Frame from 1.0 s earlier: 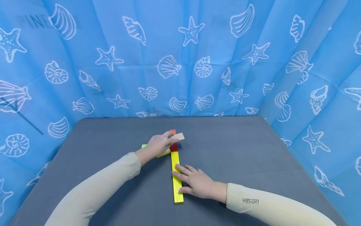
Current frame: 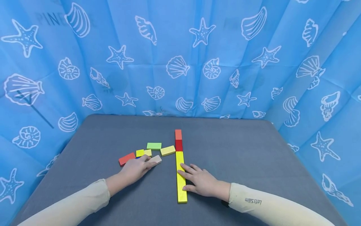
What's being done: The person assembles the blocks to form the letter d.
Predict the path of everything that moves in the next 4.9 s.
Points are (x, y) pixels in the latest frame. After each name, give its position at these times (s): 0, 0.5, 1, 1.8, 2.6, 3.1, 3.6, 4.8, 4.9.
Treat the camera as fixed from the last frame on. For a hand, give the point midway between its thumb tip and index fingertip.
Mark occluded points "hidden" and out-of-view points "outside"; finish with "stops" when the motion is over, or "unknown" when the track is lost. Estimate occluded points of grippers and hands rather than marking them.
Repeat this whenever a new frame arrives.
green block: (154, 146) (154, 146) (154, 146) (154, 146) (154, 146) (154, 146) (159, 145) (144, 154) (143, 157)
left hand: (157, 166) (155, 161) (156, 161) (158, 162) (158, 161) (157, 144) (162, 145) (147, 157) (146, 161)

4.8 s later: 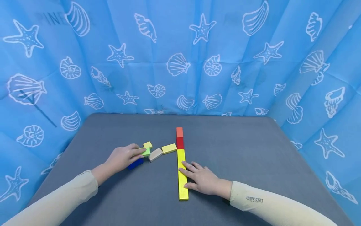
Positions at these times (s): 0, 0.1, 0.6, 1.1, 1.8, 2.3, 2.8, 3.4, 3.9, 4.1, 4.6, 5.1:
green block: (145, 152) (144, 156) (142, 168) (142, 162) (144, 166) stops
blue block: (135, 164) (135, 164) (135, 164) (135, 164) (135, 164) (135, 164) (135, 164) (135, 164) (135, 164) (135, 164) (132, 154) (132, 156)
left hand: (148, 155) (147, 159) (145, 170) (146, 164) (148, 170) (150, 171) (150, 171) (150, 171) (150, 171) (149, 169) (135, 157) (136, 162)

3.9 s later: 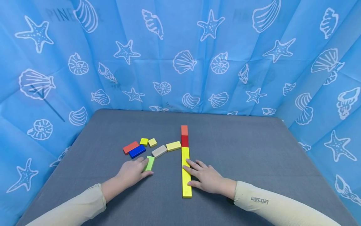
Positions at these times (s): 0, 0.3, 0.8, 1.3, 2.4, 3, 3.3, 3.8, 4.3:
blue block: (137, 151) (137, 151) (138, 151) (138, 153) (136, 167) (141, 184) (145, 183) (146, 186) (150, 185)
left hand: (154, 168) (153, 166) (140, 154) (140, 158) (137, 173) (146, 190) (151, 190) (151, 191) (154, 186)

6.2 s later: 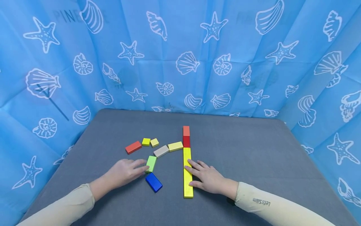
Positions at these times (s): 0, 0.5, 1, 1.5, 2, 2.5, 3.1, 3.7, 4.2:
salmon red block: (134, 147) (135, 146) (134, 146) (134, 147) (142, 161) (154, 176) (170, 190) stops
left hand: (150, 171) (138, 154) (139, 154) (137, 153) (143, 167) (156, 182) (173, 197) stops
right hand: (190, 176) (190, 167) stops

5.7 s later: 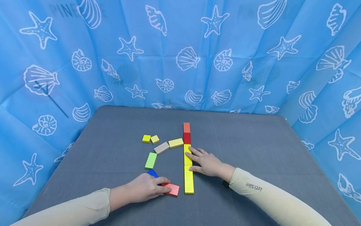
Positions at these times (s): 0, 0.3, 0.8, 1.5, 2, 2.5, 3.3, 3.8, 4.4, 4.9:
blue block: (153, 173) (153, 173) (155, 180) (154, 179) (154, 179) (154, 179) (154, 179) (153, 179) (152, 179) (150, 177)
left hand: (171, 194) (168, 190) (157, 184) (153, 169) (156, 172) (155, 171) (153, 170) (153, 187) (153, 186) (166, 198)

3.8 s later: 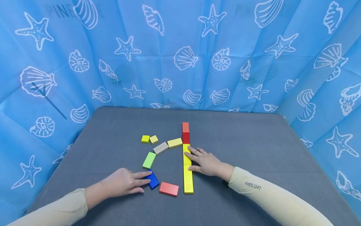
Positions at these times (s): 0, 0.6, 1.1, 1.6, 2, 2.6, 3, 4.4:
small bright yellow block: (145, 139) (145, 139) (145, 139) (145, 139) (145, 139) (145, 139) (145, 141) (180, 188)
left hand: (152, 187) (152, 187) (166, 198) (163, 197) (157, 164) (151, 143) (150, 142) (185, 189)

